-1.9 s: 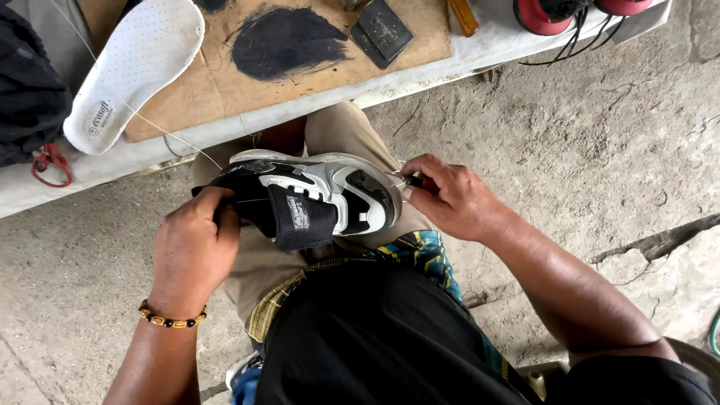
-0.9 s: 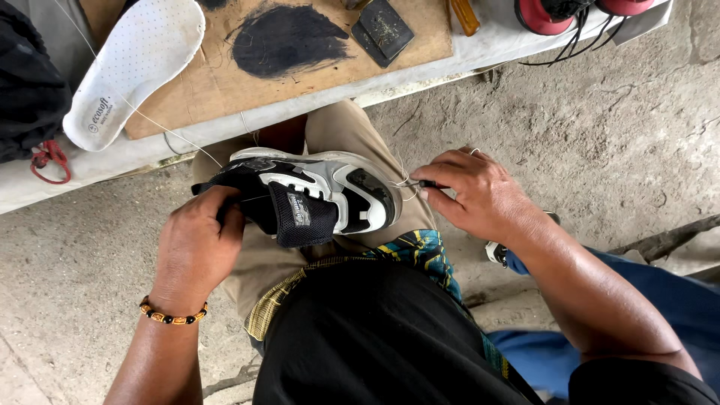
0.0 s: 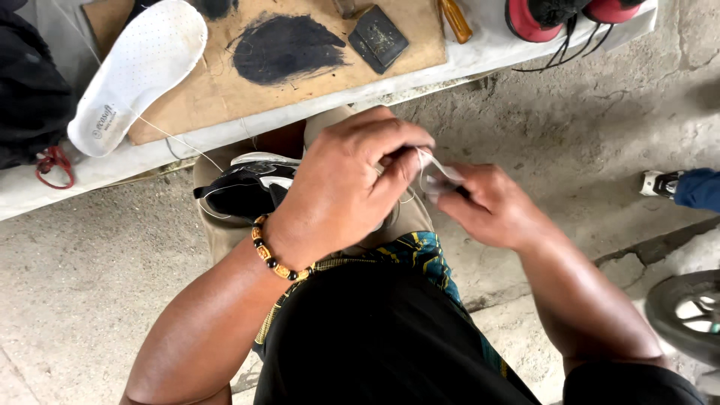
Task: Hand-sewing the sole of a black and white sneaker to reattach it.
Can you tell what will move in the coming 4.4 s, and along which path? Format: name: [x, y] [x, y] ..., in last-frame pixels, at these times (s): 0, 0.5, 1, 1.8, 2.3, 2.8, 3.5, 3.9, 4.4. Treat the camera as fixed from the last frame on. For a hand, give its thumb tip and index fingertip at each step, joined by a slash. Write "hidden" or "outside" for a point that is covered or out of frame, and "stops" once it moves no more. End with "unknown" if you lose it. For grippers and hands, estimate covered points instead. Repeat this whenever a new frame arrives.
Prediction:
black and white sneaker: [283, 191] [283, 191] [283, 191] [300, 196] stops
stitching awl with red and black handle: [456, 188] [470, 168] [436, 178] [430, 177] [433, 200] [417, 194] [412, 194] [405, 194] [466, 167]
white sewing thread: [428, 161] [426, 147] [443, 143] [187, 155] [199, 155] [197, 152] [206, 157] [207, 152] [200, 156]
left hand: [422, 152]/[428, 147] [405, 185]/[414, 149] [444, 150]/[442, 142] [304, 216]/[294, 205] [283, 212]/[268, 215] [277, 211]/[258, 216] [280, 218]/[254, 207] [238, 204]/[223, 227] [254, 195]/[267, 192]
right hand: [430, 194]/[426, 188] [443, 181]/[432, 169] [409, 185]/[406, 193] [421, 169]/[405, 151] [419, 180]/[396, 182] [381, 205]/[401, 175] [375, 209]/[404, 190] [374, 208]/[403, 196] [434, 164]/[443, 151]

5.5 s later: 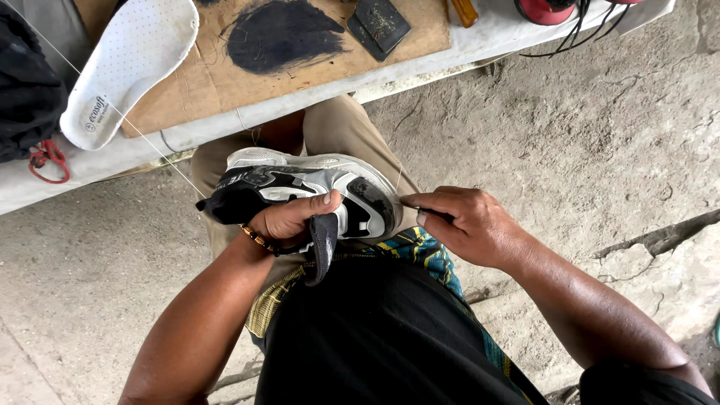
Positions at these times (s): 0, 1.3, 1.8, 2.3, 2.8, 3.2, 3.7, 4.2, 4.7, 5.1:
stitching awl with red and black handle: [434, 213] [428, 201] [406, 216] [398, 210] [405, 189] [408, 179] [413, 179] [414, 180] [406, 190] [402, 196]
white sewing thread: [180, 172] [180, 172] [180, 172] [180, 172] [180, 172] [171, 155] [215, 223] [212, 270] [182, 157] [189, 154]
left hand: [334, 193]/[327, 226] [345, 192]/[363, 222] [326, 213]/[343, 221] [328, 217]/[348, 222] [332, 191]/[348, 214] [257, 223]/[236, 208] [219, 234]/[210, 221] [221, 272]/[234, 273] [320, 219]/[333, 212] [336, 234]/[335, 225]
right hand: [418, 211]/[403, 198] [419, 204]/[404, 203] [405, 214]/[409, 216] [395, 213]/[396, 209] [398, 195]/[398, 184] [403, 190]/[399, 176] [405, 190]/[403, 177] [403, 191]/[402, 177] [399, 196]/[417, 192] [399, 199]/[408, 191]

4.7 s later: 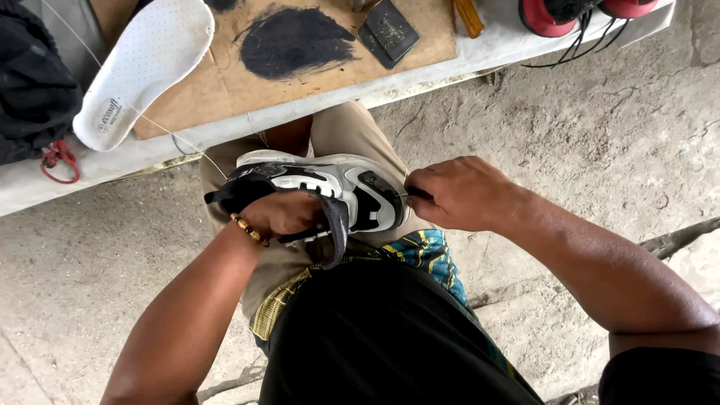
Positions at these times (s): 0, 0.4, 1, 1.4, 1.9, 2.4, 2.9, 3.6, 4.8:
stitching awl with red and black handle: [415, 194] [411, 199] [434, 207] [426, 192] [433, 184] [431, 182] [440, 188] [599, 188] [463, 178]
white sewing thread: [205, 155] [206, 153] [205, 164] [210, 154] [249, 200] [250, 197] [254, 193] [472, 162] [259, 189]
left hand: [329, 221]/[342, 214] [343, 237]/[342, 228] [333, 220]/[326, 232] [311, 222]/[321, 218] [229, 206]/[242, 201] [238, 208]/[247, 198] [249, 206]/[258, 192] [267, 199]/[272, 200] [243, 201]/[250, 204]
right hand: [408, 199]/[425, 196] [408, 203]/[416, 195] [417, 216]/[418, 229] [392, 213]/[418, 189] [421, 192]/[420, 177] [421, 187]/[417, 174] [432, 192]/[425, 186] [594, 187]/[577, 169] [445, 178]/[436, 160]

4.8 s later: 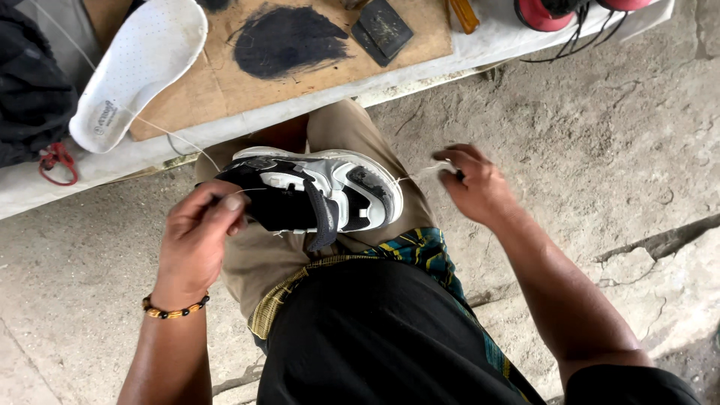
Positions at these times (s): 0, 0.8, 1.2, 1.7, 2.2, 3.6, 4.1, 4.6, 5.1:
black and white sneaker: [306, 191] [308, 191] [310, 192] [307, 193] [297, 203] [254, 228] [227, 235] [234, 240] [246, 235]
stitching awl with red and black handle: [458, 174] [418, 191] [413, 196] [471, 174] [414, 215] hidden hidden hidden hidden
white sewing thread: [253, 189] [203, 154] [206, 157] [205, 154] [172, 190] stops
left hand: [235, 201]/[243, 204] [297, 211]/[277, 204] [247, 203]/[223, 217] [267, 178]/[282, 191] [331, 230]/[339, 239] [307, 244]/[313, 211] [262, 225]/[282, 215] [278, 237]/[293, 226] [301, 230]/[303, 215]
right hand: [440, 175]/[431, 157] [383, 205]/[410, 189] [385, 200]/[413, 199] [440, 173]/[447, 159] [392, 211]/[394, 178] [338, 198]/[330, 172] [293, 214]/[295, 175] [305, 222]/[306, 183] [319, 196]/[316, 166]

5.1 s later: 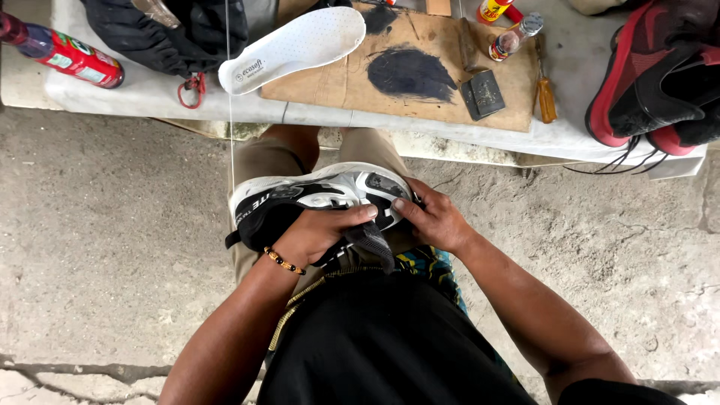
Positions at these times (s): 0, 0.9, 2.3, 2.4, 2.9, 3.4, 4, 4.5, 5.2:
black and white sneaker: [321, 205] [321, 191] [325, 190] [327, 188] [324, 192] [327, 189] [327, 194] [327, 192] [332, 209]
white sewing thread: [232, 152] [276, 146] [284, 110] [286, 101] [265, 91] [58, 120] [175, 175] [162, 49] [204, 59]
left hand: [377, 216]/[373, 208] [266, 101]/[257, 108] outside outside outside outside [159, 199]/[156, 189] [321, 205]/[318, 211] [372, 217]/[386, 232]
right hand: [397, 196]/[396, 174] [393, 186]/[391, 186] [392, 185]/[390, 187] [389, 185]/[389, 190] [394, 185]/[393, 189] [395, 182]/[396, 191] [397, 191]/[395, 193] [393, 192]/[395, 183] [435, 224]/[427, 212]

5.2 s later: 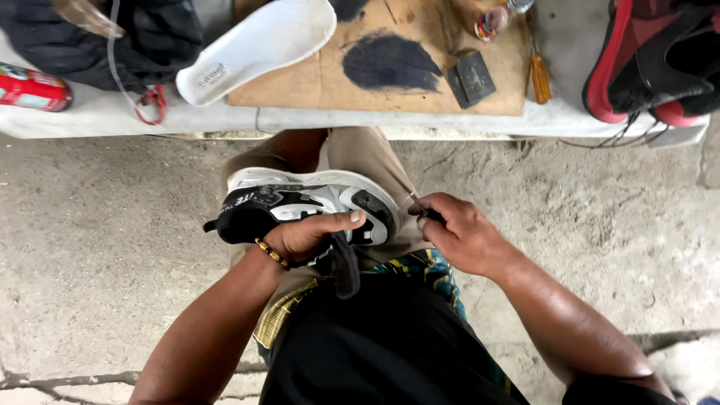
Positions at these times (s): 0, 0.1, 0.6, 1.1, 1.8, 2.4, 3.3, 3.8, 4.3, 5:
stitching awl with red and black handle: [431, 215] [429, 216] [422, 219] [424, 220] [404, 214] [407, 215] [410, 185] [411, 178] [413, 180] [408, 190]
white sewing thread: [116, 73] [116, 73] [116, 73] [116, 73] [116, 73] [116, 73] [116, 73] [84, 74] [283, 227] [72, 60]
left hand: [353, 209]/[371, 221] [340, 214]/[355, 225] [339, 205]/[350, 224] [338, 209]/[341, 230] [343, 192]/[364, 208] [352, 205]/[369, 210] [335, 192]/[356, 207] [302, 225]/[280, 224] [251, 244]/[262, 240] [341, 186]/[337, 204]
right hand: [421, 215]/[411, 201] [421, 221]/[409, 200] [414, 215]/[400, 200] [415, 216]/[400, 203] [404, 214]/[402, 213] [405, 215]/[401, 216] [403, 193]/[401, 185] [406, 190]/[401, 179] [407, 187]/[409, 174] [396, 196]/[412, 193]

